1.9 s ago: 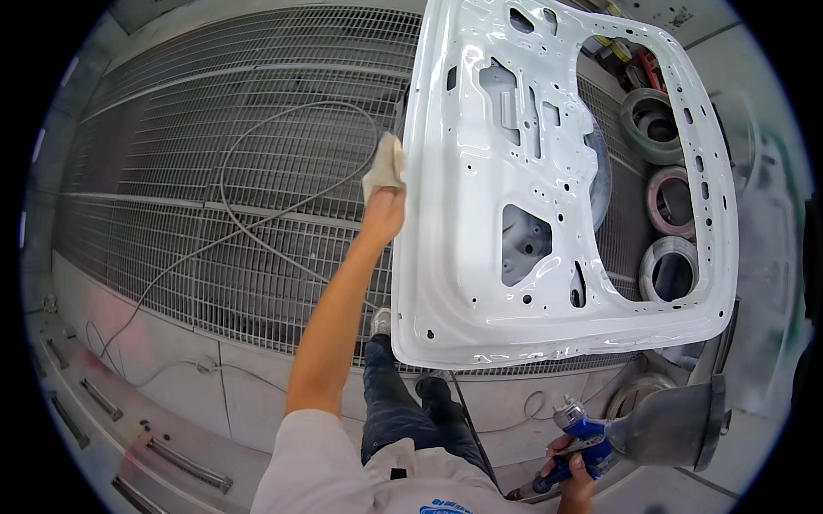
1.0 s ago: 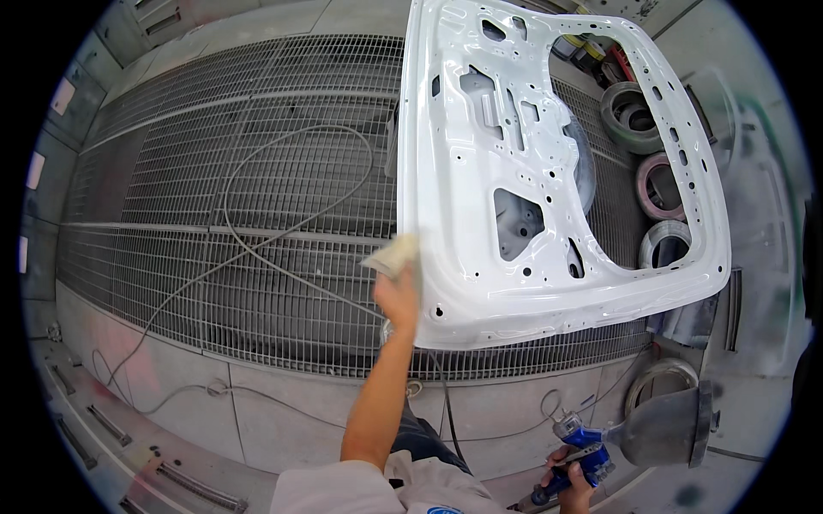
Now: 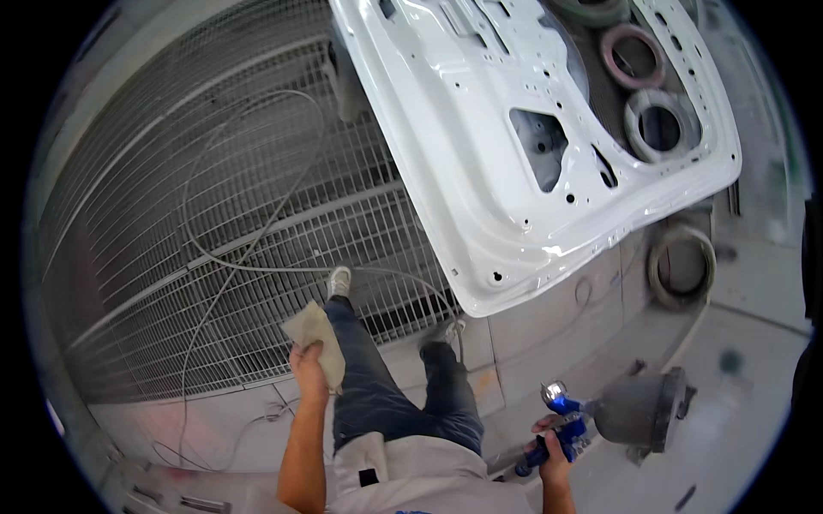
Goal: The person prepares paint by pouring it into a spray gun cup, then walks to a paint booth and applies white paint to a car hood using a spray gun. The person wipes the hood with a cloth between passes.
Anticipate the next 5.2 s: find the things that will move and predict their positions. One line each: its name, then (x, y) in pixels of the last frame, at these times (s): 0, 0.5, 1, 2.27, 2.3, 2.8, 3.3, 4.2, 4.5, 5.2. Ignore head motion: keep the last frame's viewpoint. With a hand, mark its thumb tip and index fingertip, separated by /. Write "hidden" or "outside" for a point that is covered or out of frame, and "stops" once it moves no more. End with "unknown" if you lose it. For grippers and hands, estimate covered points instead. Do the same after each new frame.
blue spray gun with gray cup: (589, 409) (473, 462) outside outside outside outside outside outside outside (179, 19)
beige wiping cloth: (316, 342) (266, 311) (256, 331) outside outside outside outside outside outside hidden
left hand: (318, 344)/(313, 330) (263, 310)/(265, 302) (254, 319)/(264, 314) outside outside outside outside outside outside outside
right hand: (549, 432)/(548, 421) (421, 468)/(427, 454) outside/(321, 510) outside outside outside outside outside outside/(191, 2) (178, 9)/(187, 22)

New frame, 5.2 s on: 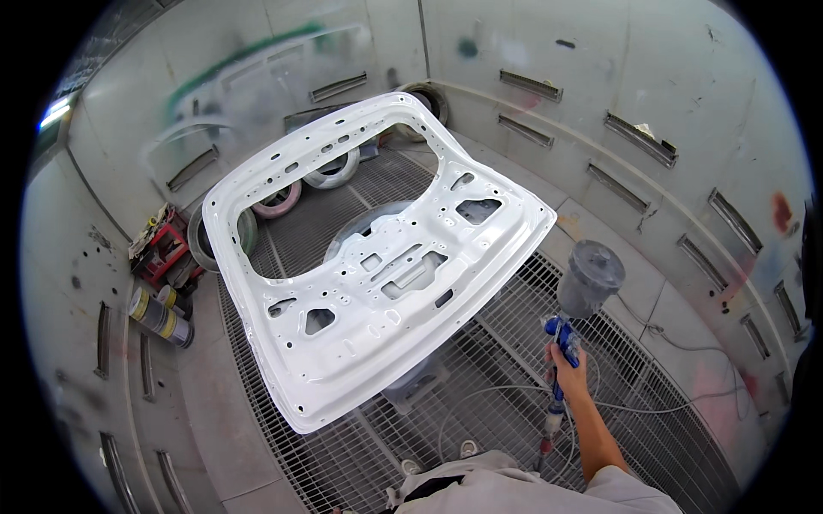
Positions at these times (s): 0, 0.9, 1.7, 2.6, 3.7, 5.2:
blue spray gun with gray cup: (566, 317) (518, 340) (383, 426) (266, 403) (219, 446) (255, 455)
beige wiping cloth: hidden outside hidden outside (203, 362) (212, 363)
left hand: (341, 509)/outside outside outside outside (202, 354)/(204, 350) (213, 358)/(214, 356)
right hand: (555, 344)/(552, 343) (512, 366)/(511, 368) (386, 455)/(390, 455) (260, 419)/(264, 419) (206, 442)/(212, 443) (238, 449)/(245, 450)

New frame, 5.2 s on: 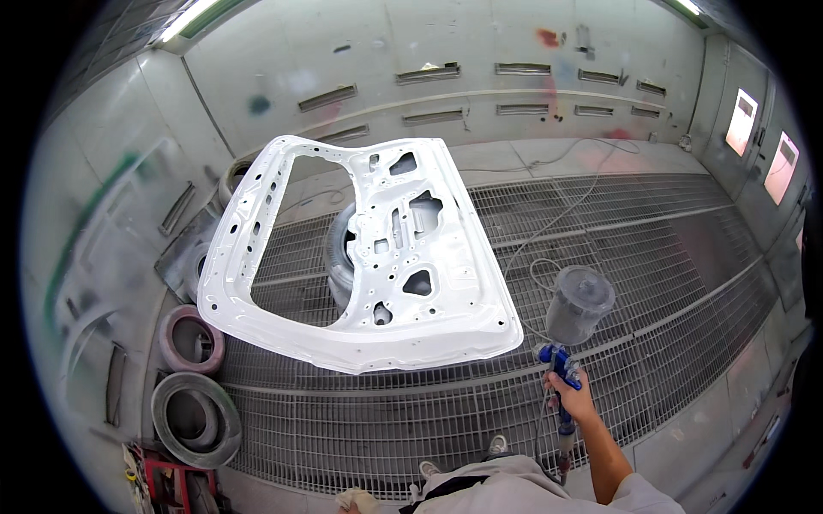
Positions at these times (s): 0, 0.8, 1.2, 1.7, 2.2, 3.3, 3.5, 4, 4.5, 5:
blue spray gun with gray cup: (561, 344) (493, 362) (428, 369) (390, 365) (410, 375) (535, 380) (533, 373) (542, 386) (620, 337) (619, 286)
beige wiping cloth: (358, 501) outside outside outside outside (365, 503) (369, 506) (377, 505) (440, 469) (483, 442)
left hand: (354, 494)/(348, 496) outside outside outside outside (356, 500)/(357, 500) (359, 504)/(360, 505) (369, 500)/(368, 500) (438, 462)/(431, 464) (481, 437)/(476, 440)
right hand: (551, 375)/(549, 374) (495, 391)/(494, 393) (440, 399)/(441, 402) (401, 398)/(401, 398) (419, 408)/(418, 408) (527, 412)/(524, 413) (523, 408)/(521, 408) (538, 414)/(532, 416) (624, 359)/(618, 363) (626, 304)/(620, 309)

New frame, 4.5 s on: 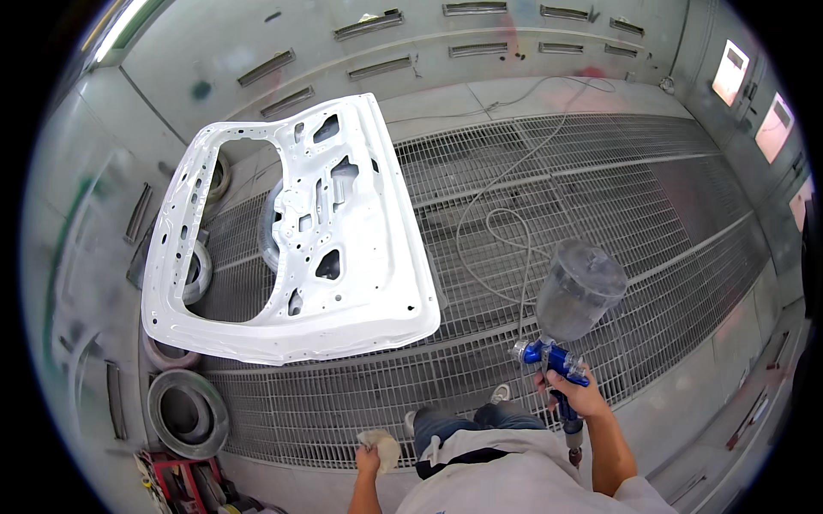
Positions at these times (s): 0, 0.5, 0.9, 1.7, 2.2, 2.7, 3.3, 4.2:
blue spray gun with gray cup: (549, 342) (560, 268) (527, 177) (482, 86) (445, 70) (415, 66) (395, 55) (396, 99)
beige wiping cloth: (381, 448) (426, 420) (460, 401) (522, 296) (527, 267) (474, 238) (511, 200) (540, 189)
left hand: (377, 442)/(373, 442) (423, 415)/(420, 418) (461, 400)/(458, 399) (518, 298)/(516, 300) (523, 265)/(521, 269) (470, 237)/(469, 243) (507, 200)/(507, 206) (540, 191)/(541, 198)
right hand: (551, 372)/(544, 374) (565, 295)/(559, 299) (538, 199)/(534, 202) (496, 93)/(493, 98) (459, 73)/(459, 77) (427, 67)/(427, 71) (408, 58)/(411, 62) (410, 92)/(396, 102)

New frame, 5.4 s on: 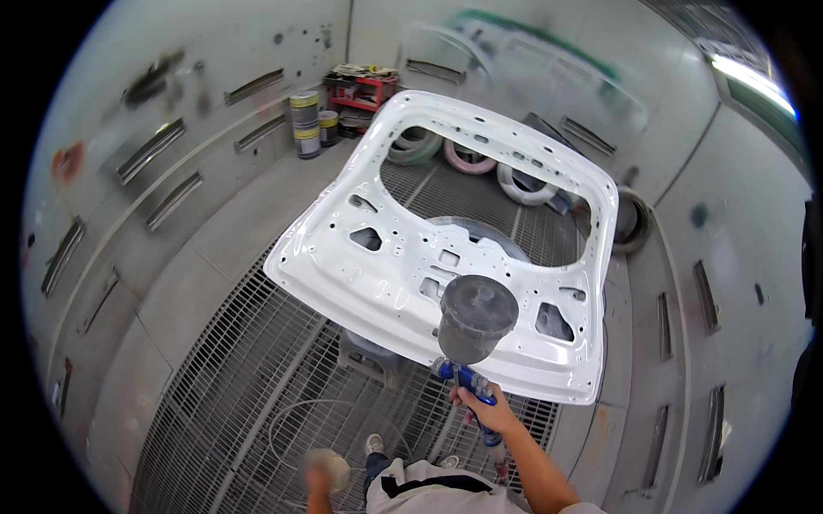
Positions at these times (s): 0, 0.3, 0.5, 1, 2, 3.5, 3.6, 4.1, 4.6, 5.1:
blue spray gun with gray cup: (459, 364) (475, 370) (481, 377) (559, 419) (660, 394) (640, 306) (640, 311) (634, 286) (639, 250) (644, 201)
beige wiping cloth: (329, 470) (320, 463) (316, 454) (325, 439) (473, 483) (612, 456) (612, 455) (592, 420) (588, 433) (584, 433)
left hand: (317, 461)/(317, 458) (312, 450)/(312, 446) (314, 440)/(314, 438) (330, 426)/(328, 424) (472, 478)/(467, 476) (610, 458)/(606, 463) (610, 458)/(606, 463) (592, 423)/(586, 426) (586, 435)/(578, 437) (579, 436)/(571, 440)
right hand: (459, 392)/(454, 389) (474, 397)/(469, 394) (482, 404)/(484, 387) (552, 438)/(547, 428) (663, 407)/(654, 409) (650, 319)/(646, 320) (651, 320)/(647, 323) (643, 301)/(639, 303) (646, 265)/(642, 266) (647, 217)/(644, 217)

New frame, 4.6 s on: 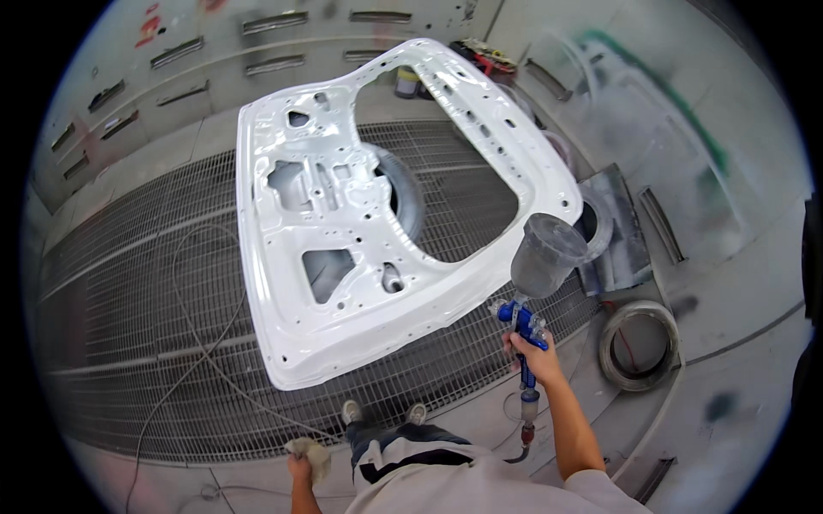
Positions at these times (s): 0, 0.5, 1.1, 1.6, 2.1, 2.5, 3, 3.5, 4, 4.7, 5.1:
blue spray gun with gray cup: (521, 301) (601, 246) (599, 245) (615, 210) (621, 137) (604, 5) (598, 141) (581, 255) (437, 361) (478, 341) (559, 294)
beige wiping cloth: (310, 457) (320, 461) (310, 470) (316, 466) (329, 455) (332, 445) (324, 448) (317, 452) (338, 481) (345, 485) (334, 473)
left hand: (303, 453)/(299, 446) (309, 453)/(304, 447) (300, 463)/(296, 463) (309, 456)/(308, 454) (332, 438)/(329, 437) (336, 424)/(332, 424) (327, 424)/(322, 424) (312, 444)/(306, 442) (332, 478)/(326, 477) (337, 481)/(332, 477) (329, 469)/(325, 463)
right hand: (514, 335)/(510, 334) (589, 275)/(585, 273) (589, 274)/(588, 270) (600, 242)/(598, 238) (608, 167)/(604, 170) (595, 32)/(590, 39) (594, 177)/(594, 167) (575, 290)/(580, 265) (454, 389)/(444, 363) (487, 369)/(481, 362) (554, 327)/(552, 317)

